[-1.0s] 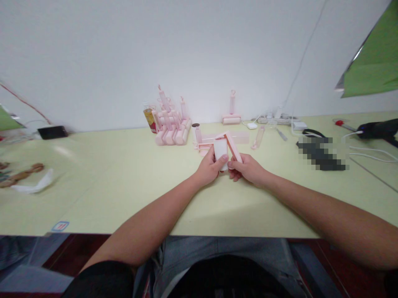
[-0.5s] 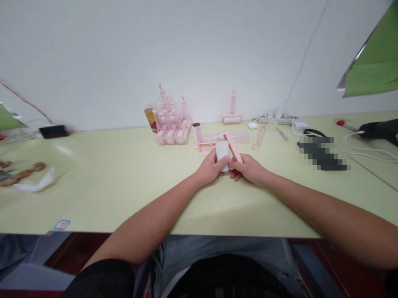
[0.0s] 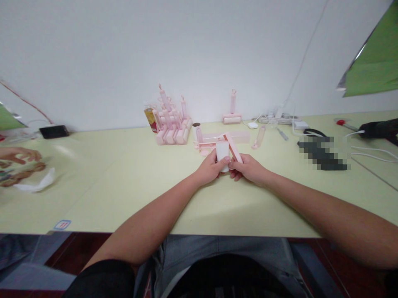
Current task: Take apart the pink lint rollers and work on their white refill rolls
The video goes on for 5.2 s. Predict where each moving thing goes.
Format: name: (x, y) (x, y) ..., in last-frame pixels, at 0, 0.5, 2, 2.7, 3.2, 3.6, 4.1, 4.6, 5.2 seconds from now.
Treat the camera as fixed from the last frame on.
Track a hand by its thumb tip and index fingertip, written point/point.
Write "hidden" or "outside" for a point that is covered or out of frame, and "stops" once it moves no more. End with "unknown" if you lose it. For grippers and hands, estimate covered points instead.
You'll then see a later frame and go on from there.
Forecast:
pink lint roller frame: (233, 150) (234, 150) (234, 148) (233, 149) (230, 148) (230, 148) (231, 148) (228, 150) (234, 159)
left hand: (231, 158)/(228, 157) (230, 158)/(228, 157) (230, 158)/(226, 151) (226, 154)/(224, 153) (222, 148)/(225, 154) (221, 147)/(224, 155) (223, 146)/(225, 152) (219, 147)/(222, 153) (227, 153)/(227, 159)
right hand: (228, 165)/(231, 166) (229, 166)/(232, 165) (227, 161)/(232, 165) (227, 164)/(232, 165) (225, 167)/(223, 166) (226, 170)/(224, 166) (226, 170)/(225, 165) (224, 166)/(223, 167) (227, 166)/(232, 178)

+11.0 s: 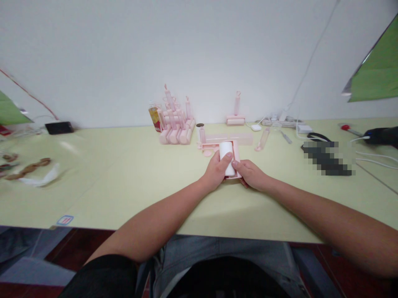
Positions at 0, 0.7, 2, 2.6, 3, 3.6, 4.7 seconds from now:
white refill roll: (227, 158) (226, 158) (217, 153) (218, 157) (218, 157) (217, 156) (214, 155)
pink lint roller frame: (236, 160) (235, 159) (224, 154) (227, 157) (227, 157) (226, 157) (221, 156)
translucent pink roller handle: (264, 138) (264, 138) (264, 138) (264, 138) (264, 138) (266, 129) (241, 160)
left hand: (233, 154)/(232, 157) (232, 153)/(229, 157) (223, 148)/(219, 148) (225, 152)/(221, 152) (226, 152)/(221, 153) (225, 151)/(221, 153) (220, 151)/(221, 151)
right hand: (233, 162)/(238, 180) (232, 161)/(238, 179) (236, 158)/(237, 162) (260, 141)/(257, 135) (257, 145)/(256, 140) (261, 140)/(256, 137) (239, 162)/(234, 167)

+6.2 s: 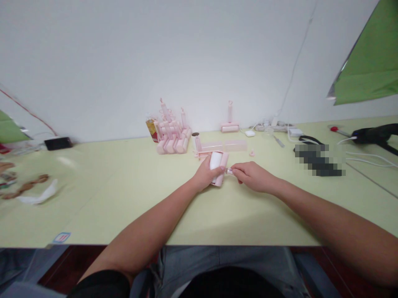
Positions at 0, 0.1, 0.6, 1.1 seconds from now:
right hand: (233, 171)/(236, 181) (233, 171)/(238, 181) (231, 171)/(234, 181) (244, 155)/(242, 155)

